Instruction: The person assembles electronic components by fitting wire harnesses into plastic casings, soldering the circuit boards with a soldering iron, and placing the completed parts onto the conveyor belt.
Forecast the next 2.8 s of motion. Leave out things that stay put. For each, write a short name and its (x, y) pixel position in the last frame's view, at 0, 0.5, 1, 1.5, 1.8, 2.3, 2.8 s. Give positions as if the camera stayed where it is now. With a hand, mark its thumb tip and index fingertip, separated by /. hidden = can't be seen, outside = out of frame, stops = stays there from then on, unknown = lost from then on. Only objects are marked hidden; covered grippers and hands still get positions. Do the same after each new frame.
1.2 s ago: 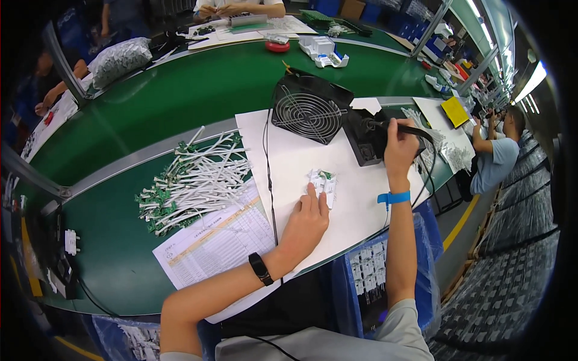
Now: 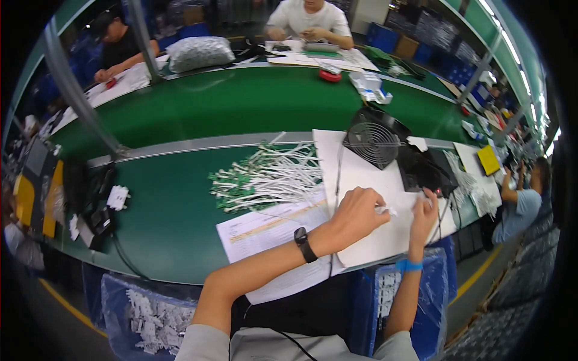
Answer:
white plastic casing with wired circuit board: (387, 210) (179, 124) (151, 134) stops
white plastic casing: (117, 198) (117, 198) (125, 192) (144, 192) (188, 208) (241, 209) (262, 203)
white wire harness with green circuit board: hidden hidden hidden (288, 119) (325, 111) (265, 173) (298, 167)
left hand: (381, 213)/(377, 204) (196, 121)/(188, 113) (141, 196)/(127, 173) (153, 169)/(157, 153) (190, 173)/(212, 162) (242, 154)/(271, 166) (285, 187)/(293, 175)
right hand: (418, 198)/(424, 190) (420, 252)/(423, 242) (288, 182)/(291, 168) (288, 122)/(289, 123) (315, 116)/(314, 110) (265, 184)/(262, 176) (303, 172)/(296, 164)

